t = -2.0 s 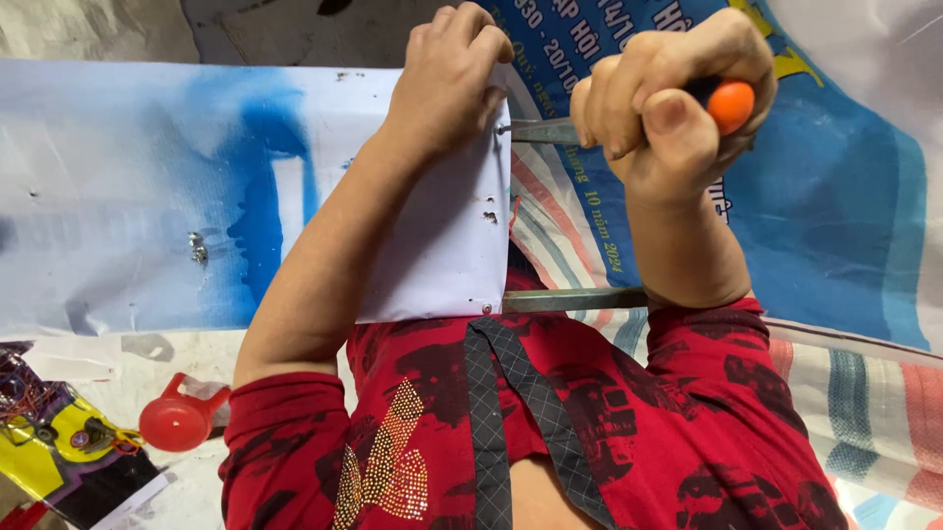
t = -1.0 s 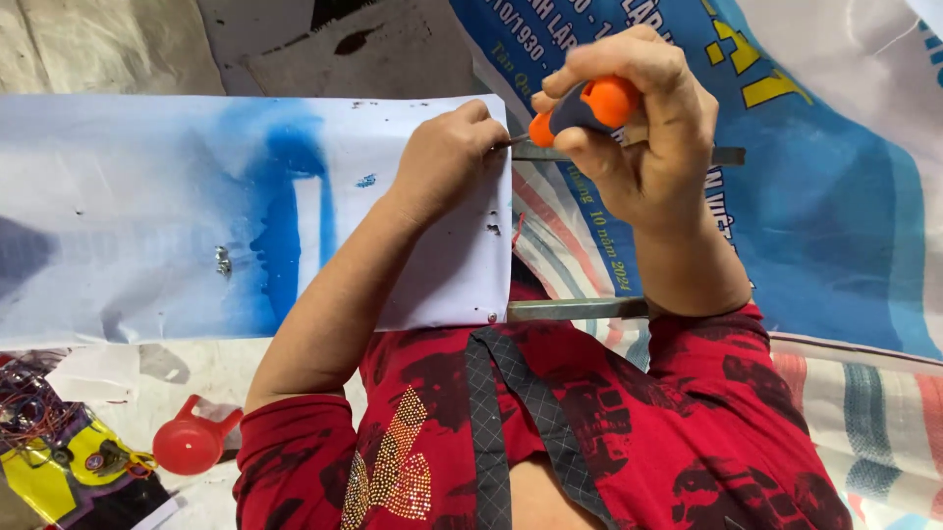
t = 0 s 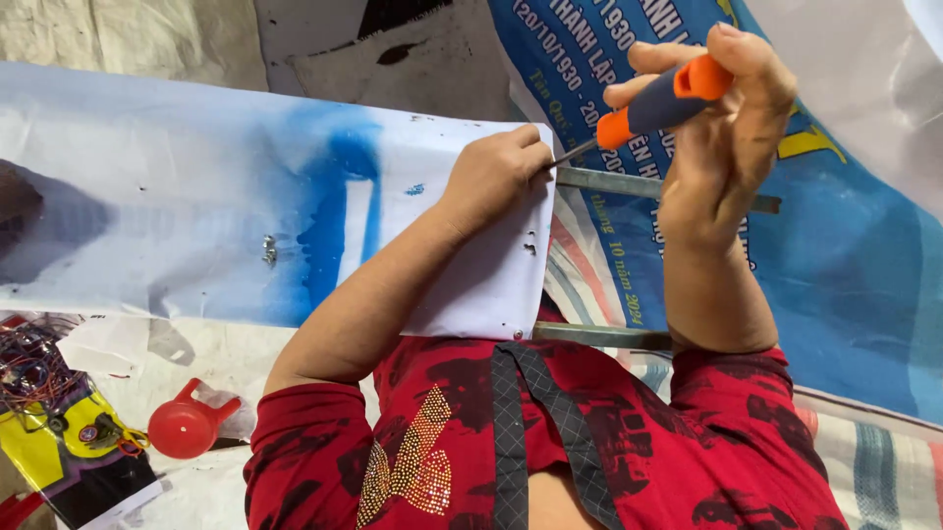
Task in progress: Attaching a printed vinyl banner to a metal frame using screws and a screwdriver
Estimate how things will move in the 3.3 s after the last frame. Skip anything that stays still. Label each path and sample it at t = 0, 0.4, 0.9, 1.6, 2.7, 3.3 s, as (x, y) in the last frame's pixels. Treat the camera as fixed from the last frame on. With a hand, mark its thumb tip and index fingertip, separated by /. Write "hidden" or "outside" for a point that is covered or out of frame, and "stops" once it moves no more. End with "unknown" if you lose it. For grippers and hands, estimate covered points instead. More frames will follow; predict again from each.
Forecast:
orange and dark blue screwdriver: (651, 109) (651, 117) (650, 123) (653, 97) (635, 122) (644, 114)
right hand: (697, 121)/(717, 57) (664, 117)/(727, 41) (684, 128)/(703, 78) (685, 120)/(724, 39) (645, 129)/(728, 52) (658, 122)/(710, 74)

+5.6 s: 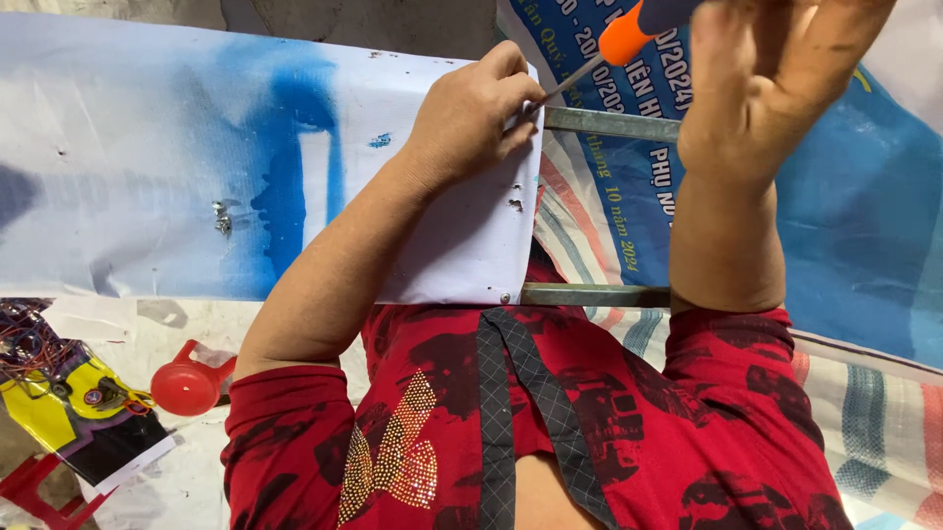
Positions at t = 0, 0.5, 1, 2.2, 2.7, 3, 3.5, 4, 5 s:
orange and dark blue screwdriver: (631, 29) (638, 25) (647, 20) hidden (678, 25) (672, 40) (671, 58) (696, 43) (652, 66)
left hand: (525, 119)/(538, 100) (526, 111)/(512, 100) (526, 107)/(521, 97) (529, 112)/(533, 101) (532, 111)/(518, 101) (530, 108)/(518, 104) (529, 111)/(530, 104) (531, 111)/(516, 103) (522, 116)/(522, 104)

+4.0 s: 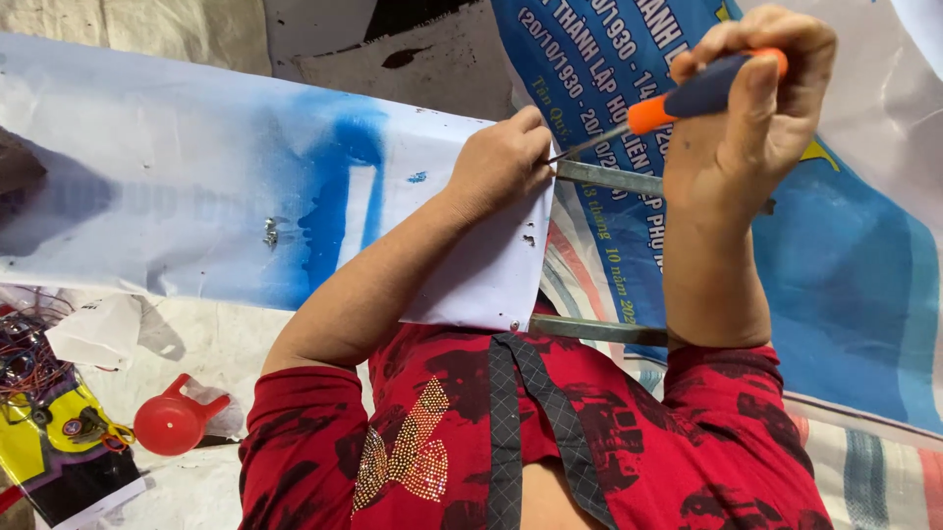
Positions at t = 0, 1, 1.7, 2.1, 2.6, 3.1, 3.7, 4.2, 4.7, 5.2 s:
orange and dark blue screwdriver: (681, 102) (648, 115) (626, 152) (672, 127) (676, 127) (669, 108) (647, 137) (684, 148) (702, 123) (650, 104)
left hand: (545, 164)/(533, 155) (538, 166)/(538, 156) (539, 165)/(544, 158) (538, 163)/(538, 158) (545, 160)/(548, 158) (545, 167)/(554, 155) (531, 165)/(545, 153) (549, 133)/(508, 109) (537, 122)/(543, 91) (535, 169)/(539, 160)
right hand: (767, 67)/(760, 49) (733, 118)/(690, 73) (695, 151)/(625, 128) (744, 145)/(708, 96) (794, 155)/(717, 86) (771, 87)/(735, 49) (729, 121)/(668, 105) (638, 170)/(656, 146) (675, 98)/(671, 93) (688, 104)/(702, 50)

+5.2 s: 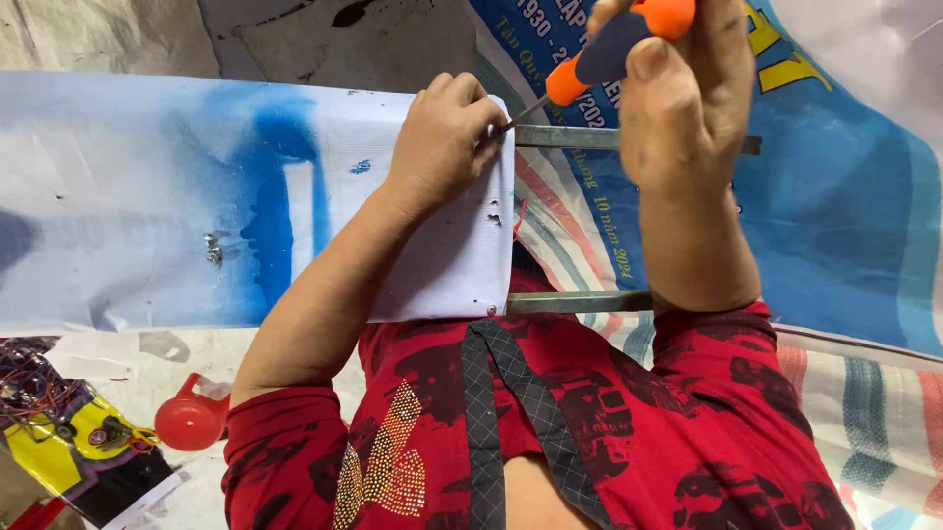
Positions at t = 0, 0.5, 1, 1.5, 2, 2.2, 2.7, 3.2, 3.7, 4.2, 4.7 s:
orange and dark blue screwdriver: (601, 56) (579, 104) (576, 129) (595, 61) (594, 80) (590, 85) (567, 105) (568, 75) (570, 92) (571, 89) (577, 72)
right hand: (645, 51)/outside (577, 143)/(642, 62) (619, 140)/(592, 129) (576, 114)/outside (557, 98)/(609, 38) (570, 108)/(597, 32) (590, 111)/(591, 48) (566, 101)/(626, 14) (615, 68)/outside (636, 85)/outside (573, 102)/outside

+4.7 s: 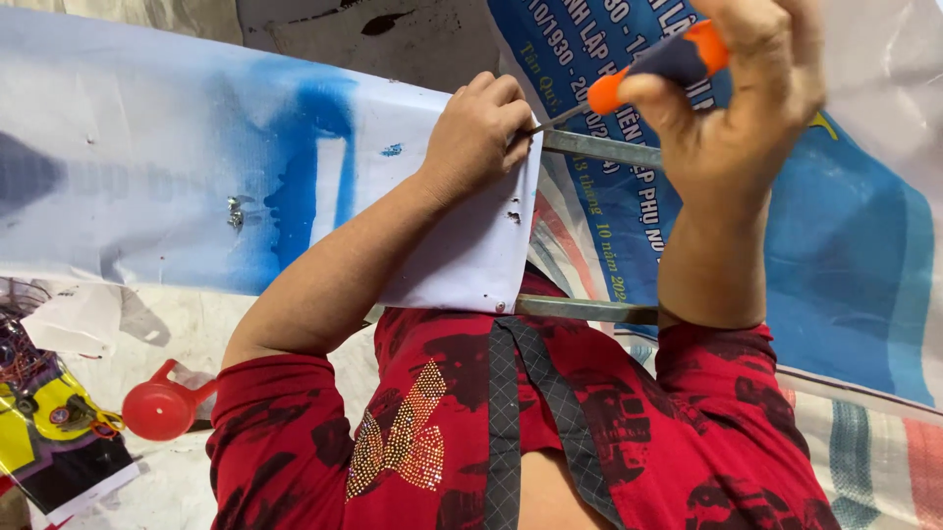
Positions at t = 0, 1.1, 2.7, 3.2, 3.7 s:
orange and dark blue screwdriver: (645, 71) (628, 83) hidden (664, 273) (653, 285)
left hand: (524, 135)/(521, 130) (523, 129)/(529, 124) (379, 212)/(362, 140) outside outside
right hand: (639, 97)/outside (650, 99)/(689, 32) unknown

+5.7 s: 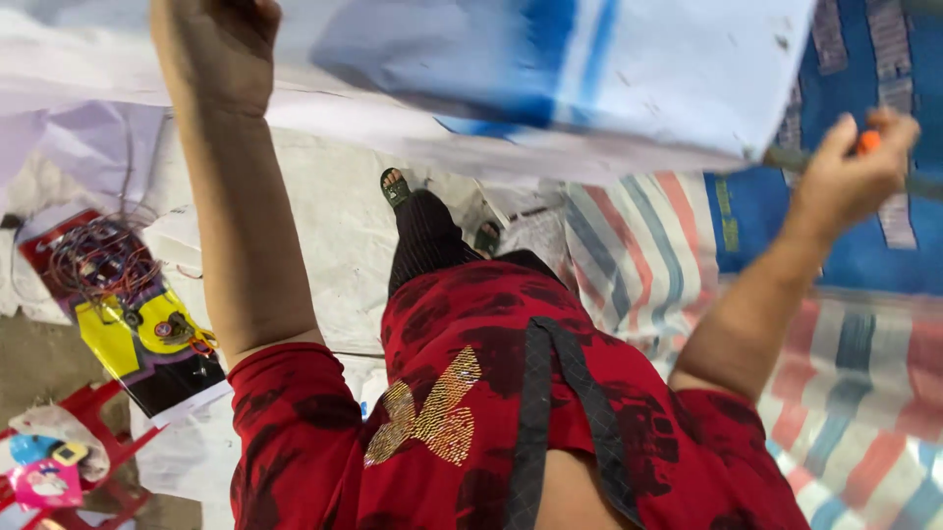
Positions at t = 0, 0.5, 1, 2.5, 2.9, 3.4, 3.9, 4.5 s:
orange and dark blue screwdriver: (868, 141) hidden hidden (669, 162) (674, 228) (679, 230) (659, 91) outside
white vinyl banner with blue paint patch: (427, 52) (427, 52) hidden (481, 105) (468, 154) (456, 151) (418, 47) (344, 14)
brown cloth rag: (248, 15) outside outside outside stops
left hand: outside outside outside (300, 60)/(247, 71) (224, 144)/(247, 82) (165, 108)/(204, 101) outside outside

